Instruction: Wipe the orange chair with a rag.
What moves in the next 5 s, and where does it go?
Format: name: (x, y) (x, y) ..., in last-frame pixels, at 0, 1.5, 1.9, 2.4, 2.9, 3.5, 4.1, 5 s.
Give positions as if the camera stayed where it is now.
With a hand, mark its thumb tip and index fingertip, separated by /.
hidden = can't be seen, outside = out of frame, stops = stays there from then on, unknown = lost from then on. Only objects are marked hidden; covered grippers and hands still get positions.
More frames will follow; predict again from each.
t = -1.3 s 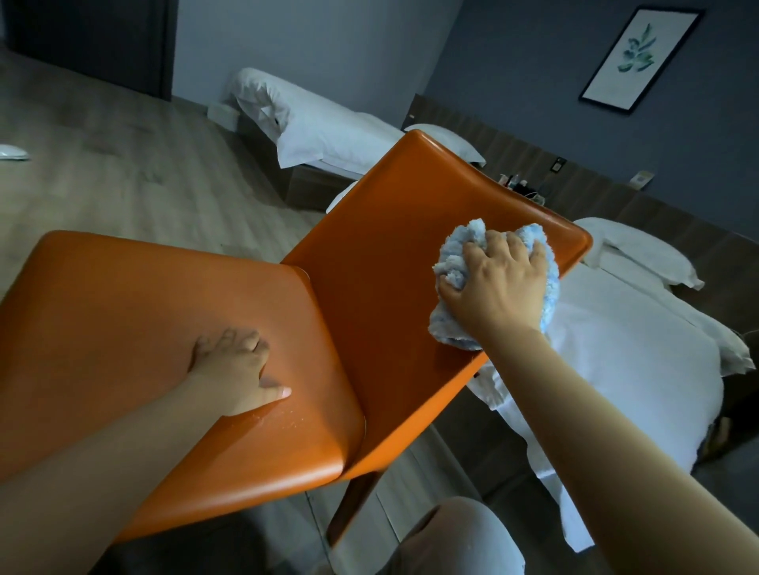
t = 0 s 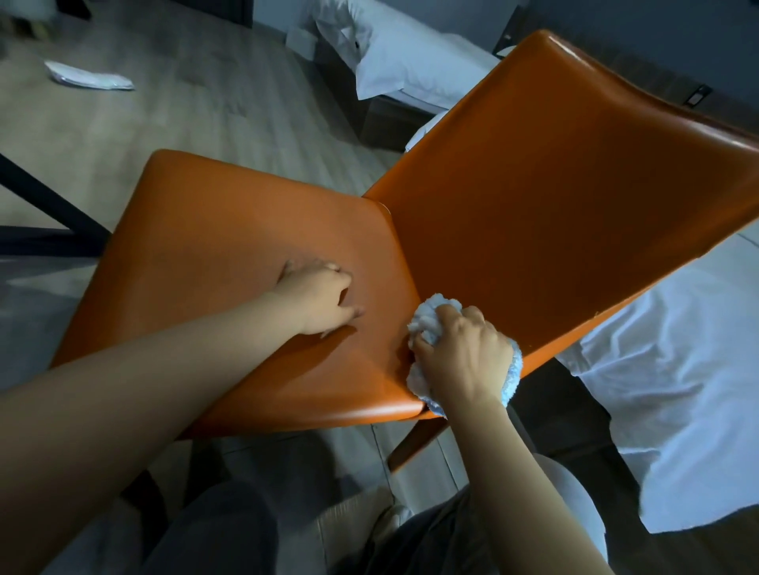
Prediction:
light blue rag: (457, 353) (395, 275) (380, 205) (361, 208) (295, 182) (153, 149) (302, 169) (379, 228)
left hand: (365, 306)/(350, 275) (259, 285)/(238, 240) (261, 243)/(233, 199) (257, 245)/(222, 204) (227, 207)/(210, 204) (167, 223)/(149, 194) (224, 238)/(208, 200) (274, 266)/(250, 237)
right hand: (420, 329)/(441, 327) (390, 267)/(396, 261) (374, 194)/(386, 195) (349, 199)/(367, 193) (280, 165)/(297, 169) (133, 134)/(155, 149) (296, 153)/(307, 161) (358, 225)/(378, 212)

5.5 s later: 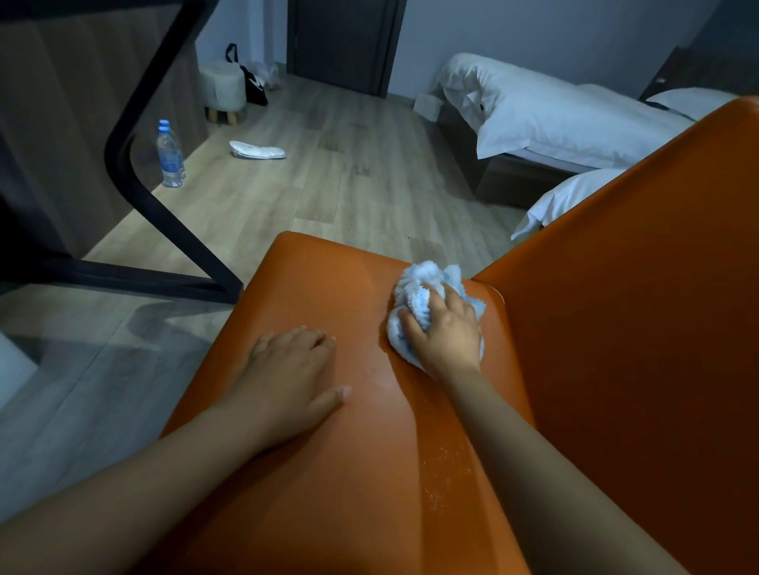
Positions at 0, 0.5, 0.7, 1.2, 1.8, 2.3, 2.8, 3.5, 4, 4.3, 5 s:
light blue rag: (427, 308) (372, 291) (340, 279) (269, 269) (457, 316) (510, 380) (488, 374) (397, 351) (291, 317) (278, 319) (526, 422)
left hand: (356, 376)/(341, 323) (278, 384)/(266, 330) (278, 388)/(265, 331) (262, 392)/(263, 335) (319, 396)/(307, 340) (367, 430)/(349, 369) (370, 429)/(351, 364) (263, 420)/(254, 354) (232, 444)/(231, 375) (231, 442)/(229, 381) (323, 487)/(309, 404)
right hand: (404, 309)/(426, 287) (347, 295)/(369, 269) (313, 284)/(335, 259) (268, 273)/(279, 273) (456, 314)/(460, 304) (496, 376)/(505, 358) (466, 377)/(489, 355) (373, 358)/(392, 325) (266, 331)/(281, 301) (286, 311)/(274, 307) (524, 430)/(527, 399)

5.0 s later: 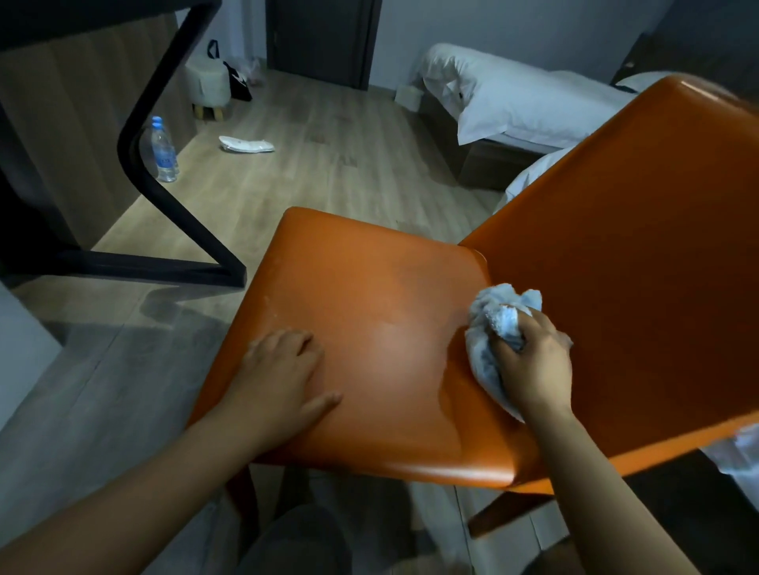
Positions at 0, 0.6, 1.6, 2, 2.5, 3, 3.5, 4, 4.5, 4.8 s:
light blue rag: (500, 337) (493, 356) (327, 334) (282, 324) (452, 362) (494, 413) (474, 411) (398, 401) (286, 395) (252, 415)
left hand: (348, 380)/(331, 328) (348, 385)/(329, 332) (247, 413)/(226, 362) (245, 411)/(225, 363) (282, 415)/(259, 353) (312, 434)/(296, 375) (285, 433)/(268, 382) (245, 436)/(231, 387) (179, 456)/(167, 408) (173, 439)/(150, 385)
right hand: (499, 342)/(501, 320) (471, 360)/(491, 335) (303, 348)/(316, 313) (270, 332)/(267, 309) (456, 369)/(444, 327) (467, 414)/(504, 378) (443, 414)/(478, 379) (364, 415)/(395, 372) (243, 427)/(275, 369) (221, 416)/(261, 335)

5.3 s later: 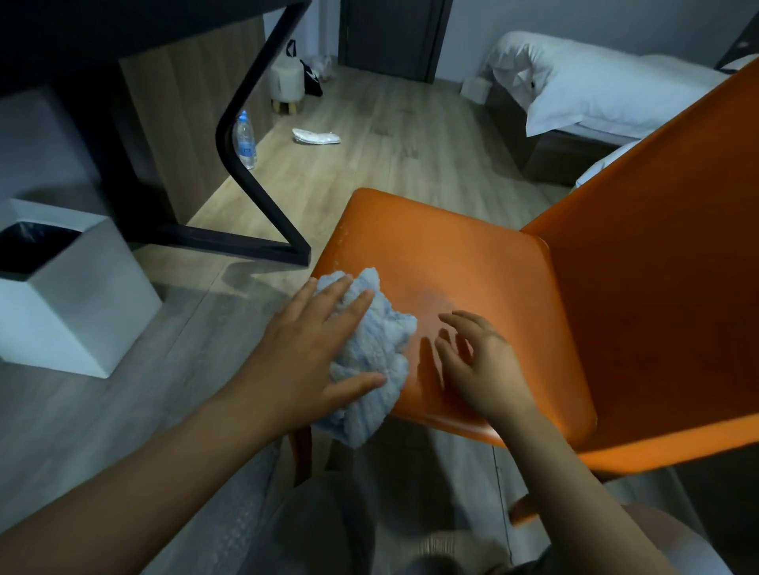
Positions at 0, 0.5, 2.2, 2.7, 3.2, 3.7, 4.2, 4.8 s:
light blue rag: (362, 353) (354, 352) (359, 207) (345, 237) (329, 274) (308, 314) (279, 345) (266, 329)
left hand: (383, 378)/(368, 281) (363, 359)/(357, 333) (369, 209)/(346, 193) (356, 237)/(334, 215) (341, 271)/(322, 247) (323, 315)/(309, 288) (284, 358)/(278, 320) (268, 350)/(259, 306)
right hand: (439, 339)/(438, 314) (426, 301)/(441, 277) (432, 287)/(440, 266) (430, 292)/(440, 274) (430, 296)/(440, 277) stops

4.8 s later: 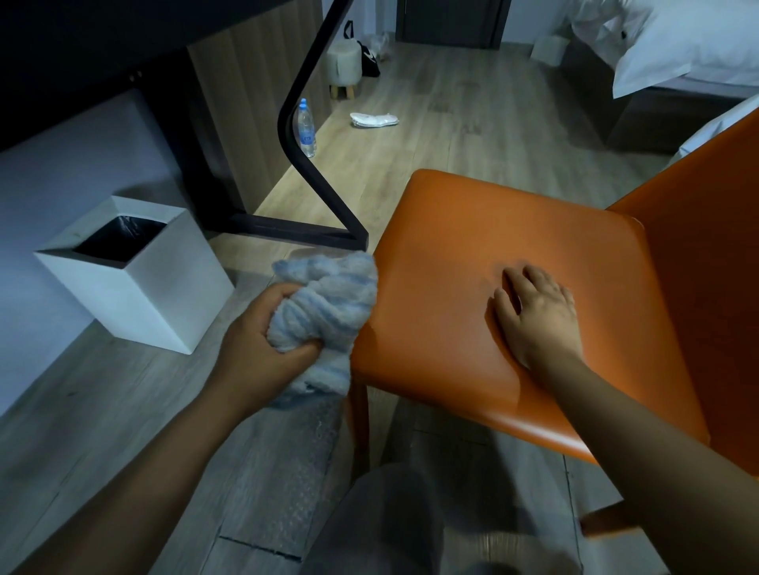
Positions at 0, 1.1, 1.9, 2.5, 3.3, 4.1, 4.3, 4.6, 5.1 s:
light blue rag: (324, 320) (326, 346) (701, 476) outside hidden hidden outside outside outside
left hand: (325, 341)/(317, 296) (327, 349)/(323, 324) (694, 571)/outside outside outside outside outside outside outside
right hand: (499, 289)/(510, 268) (496, 329)/(501, 296) outside outside unknown

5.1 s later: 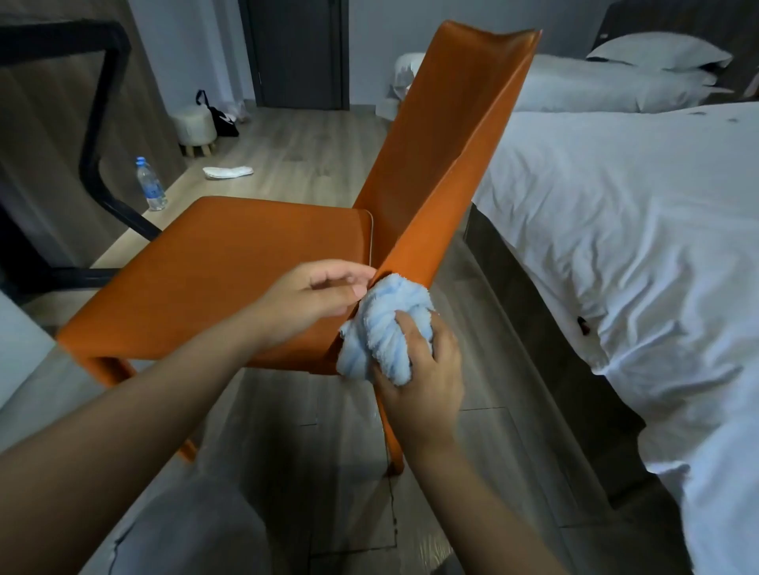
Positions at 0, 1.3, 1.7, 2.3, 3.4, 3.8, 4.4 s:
light blue rag: (384, 327) (532, 174) (517, 143) (508, 155) (425, 369) (535, 197) (522, 95)
left hand: (361, 287)/(381, 271) (470, 170)/(464, 147) (460, 171)/(468, 145) (441, 181)/(461, 147) (442, 195)/(462, 156) (489, 168)/(474, 130) (519, 75)/(527, 57)
right hand: (371, 353)/(402, 313) (534, 189)/(568, 144) (550, 87)/(551, 85) (526, 119)/(529, 100) (434, 340)/(427, 339) (559, 171)/(563, 155) (545, 52)/(546, 43)

